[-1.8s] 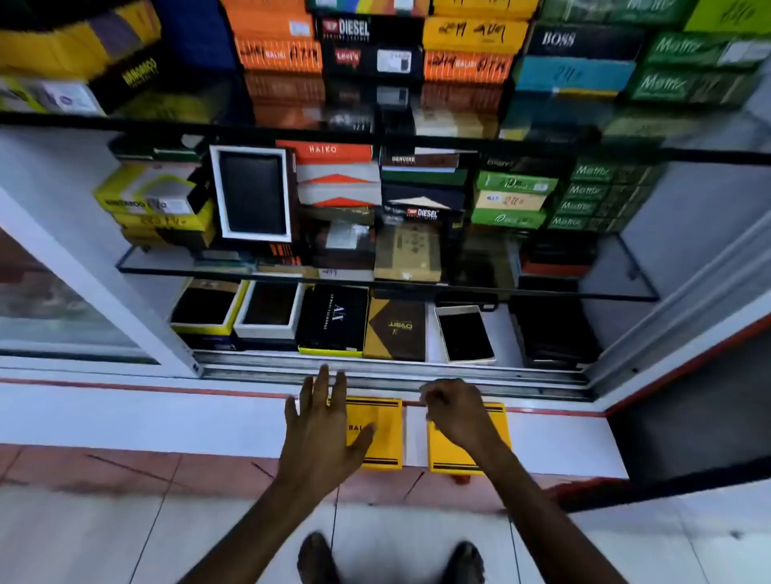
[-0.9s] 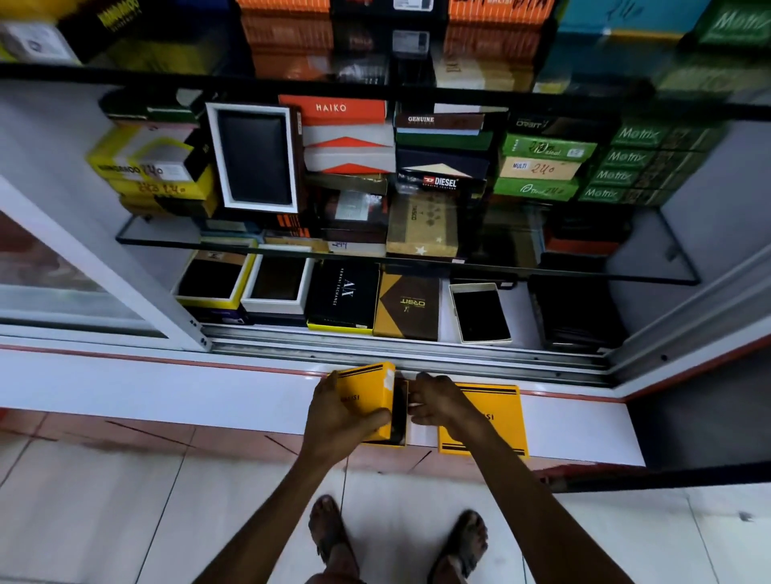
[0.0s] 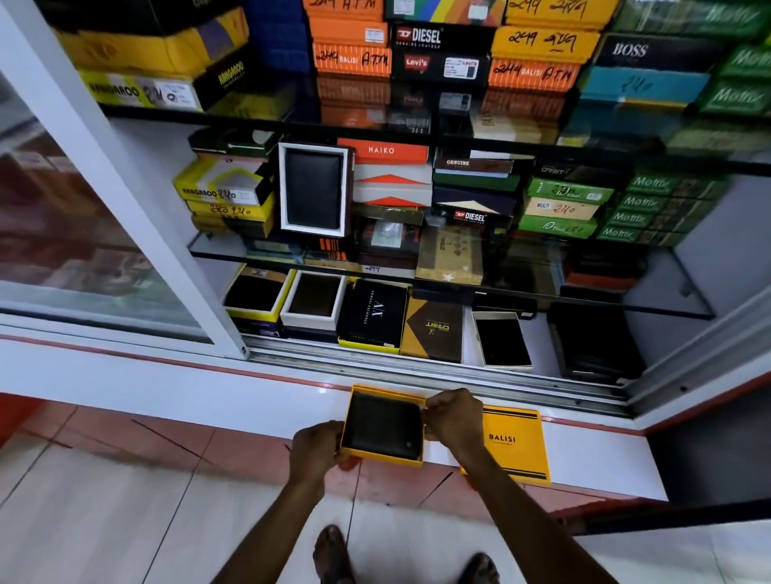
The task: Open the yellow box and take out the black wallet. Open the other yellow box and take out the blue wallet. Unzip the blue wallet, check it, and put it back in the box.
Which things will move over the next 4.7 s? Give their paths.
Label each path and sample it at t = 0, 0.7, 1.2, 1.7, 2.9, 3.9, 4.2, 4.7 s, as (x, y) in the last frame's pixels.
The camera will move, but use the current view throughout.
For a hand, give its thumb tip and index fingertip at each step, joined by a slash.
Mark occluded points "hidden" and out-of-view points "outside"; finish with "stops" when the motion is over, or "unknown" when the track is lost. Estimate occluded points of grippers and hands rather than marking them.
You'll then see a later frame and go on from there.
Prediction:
yellow box tray: hidden hidden hidden (549, 463) (519, 448) (545, 456) stops
blue zip wallet: hidden hidden hidden hidden (512, 447) (479, 405) (440, 386) (459, 376)
left hand: (338, 430)/(352, 437) (350, 449)/(354, 428) (494, 434)/(485, 437) (567, 434)/(478, 428) (491, 434)/(491, 446) (478, 369)/(484, 386) (475, 352)/(492, 391) (477, 338)/(481, 371)
right hand: (417, 416)/(422, 412) (424, 424)/(428, 406) (555, 421)/(537, 457) (583, 421)/(549, 447) (548, 451)/(541, 449) (570, 381)/(558, 397) (521, 361)/(502, 341) (520, 365)/(518, 368)

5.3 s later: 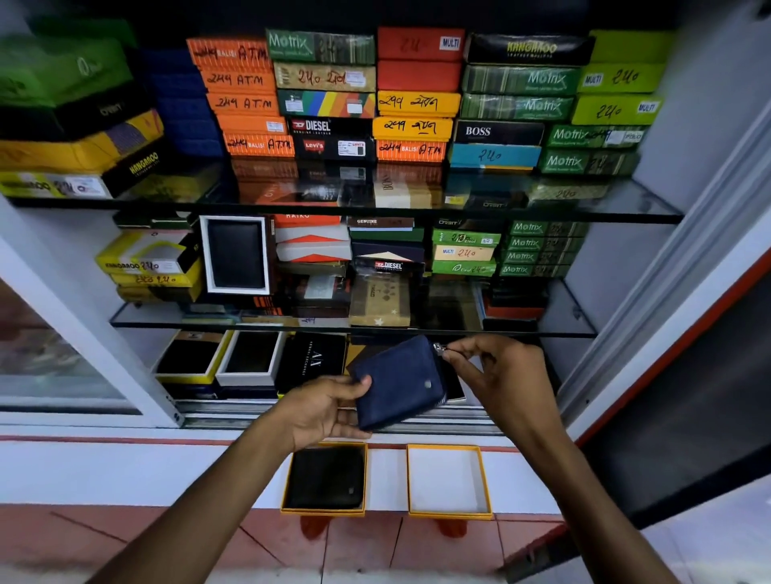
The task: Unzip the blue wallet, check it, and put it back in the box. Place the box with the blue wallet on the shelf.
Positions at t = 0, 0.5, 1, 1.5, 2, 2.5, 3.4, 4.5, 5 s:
yellow box tray: (448, 482) (448, 482) (448, 482) (448, 482) (448, 482) (448, 482) (450, 477) (454, 267) (456, 260)
blue zip wallet: (399, 383) (395, 331) (397, 351) (425, 399) (419, 375) (439, 411) (450, 477) (453, 269) (456, 260)
left hand: (374, 387)/(380, 388) (391, 348)/(396, 355) (374, 361)/(383, 363) (398, 380)/(417, 376) (389, 366)/(398, 366) (389, 423)/(399, 412) (426, 470)/(421, 462) (429, 266)/(419, 245) (432, 277)/(410, 248)
right hand: (448, 355)/(450, 354) (413, 382)/(409, 372) (455, 345)/(447, 344) (405, 343)/(403, 338) (470, 344)/(443, 363) (484, 421)/(482, 413) (482, 479)/(484, 469) (501, 273)/(490, 257) (494, 279)/(501, 254)

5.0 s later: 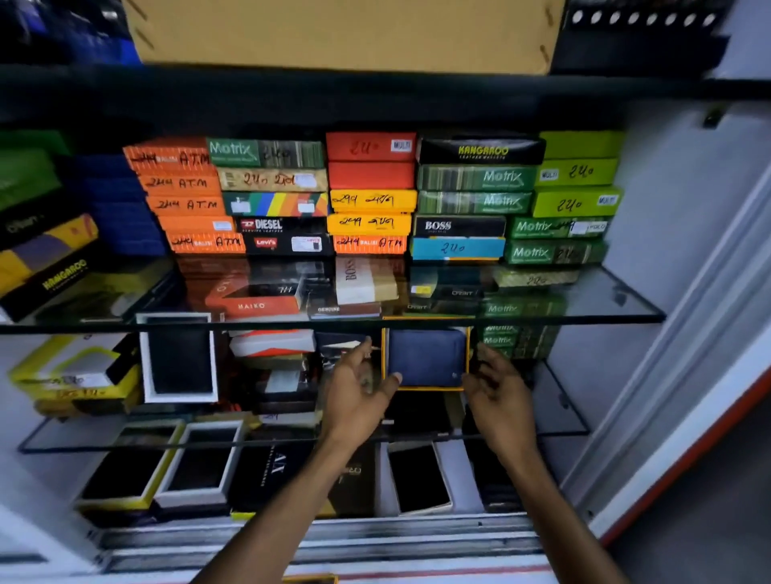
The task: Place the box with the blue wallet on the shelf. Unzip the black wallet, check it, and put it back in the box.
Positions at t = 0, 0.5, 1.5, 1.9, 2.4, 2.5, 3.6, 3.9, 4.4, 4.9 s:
yellow box tray: (310, 579) outside outside stops
black zip wallet: hidden outside outside outside (258, 578) (284, 546) (326, 448) (313, 502) (352, 542) (330, 503)
left hand: (399, 378)/(375, 343) outside (243, 567)/outside (273, 536)/outside (293, 502)/(300, 542) (292, 494)/(311, 528) (308, 452)/(323, 451) (284, 499)/(299, 487) (311, 548)/(343, 519) (290, 496)/(304, 469)
right hand: (469, 377)/(475, 347) outside (291, 561)/(307, 573) (309, 554)/(305, 544) (298, 562)/(301, 563) (327, 511)/(329, 514) (368, 486)/(371, 474) (402, 437)/(401, 427) (317, 456)/(313, 438) (387, 502)/(380, 461)

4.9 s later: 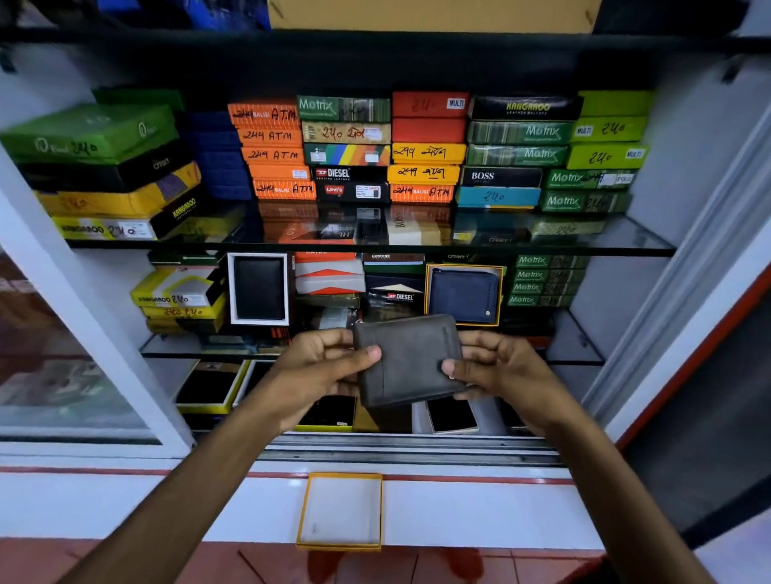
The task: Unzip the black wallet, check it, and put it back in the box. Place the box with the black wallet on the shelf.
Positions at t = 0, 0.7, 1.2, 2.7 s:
yellow box tray: (341, 511) (341, 511) (341, 511) (363, 286)
black zip wallet: (408, 360) (410, 386) (350, 496) (367, 291)
left hand: (378, 357)/(382, 348) (360, 401)/(369, 385) (321, 489)/(319, 479) (356, 301)/(346, 280)
right hand: (445, 371)/(439, 347) (461, 386)/(454, 385) (384, 499)/(380, 490) (383, 297)/(403, 279)

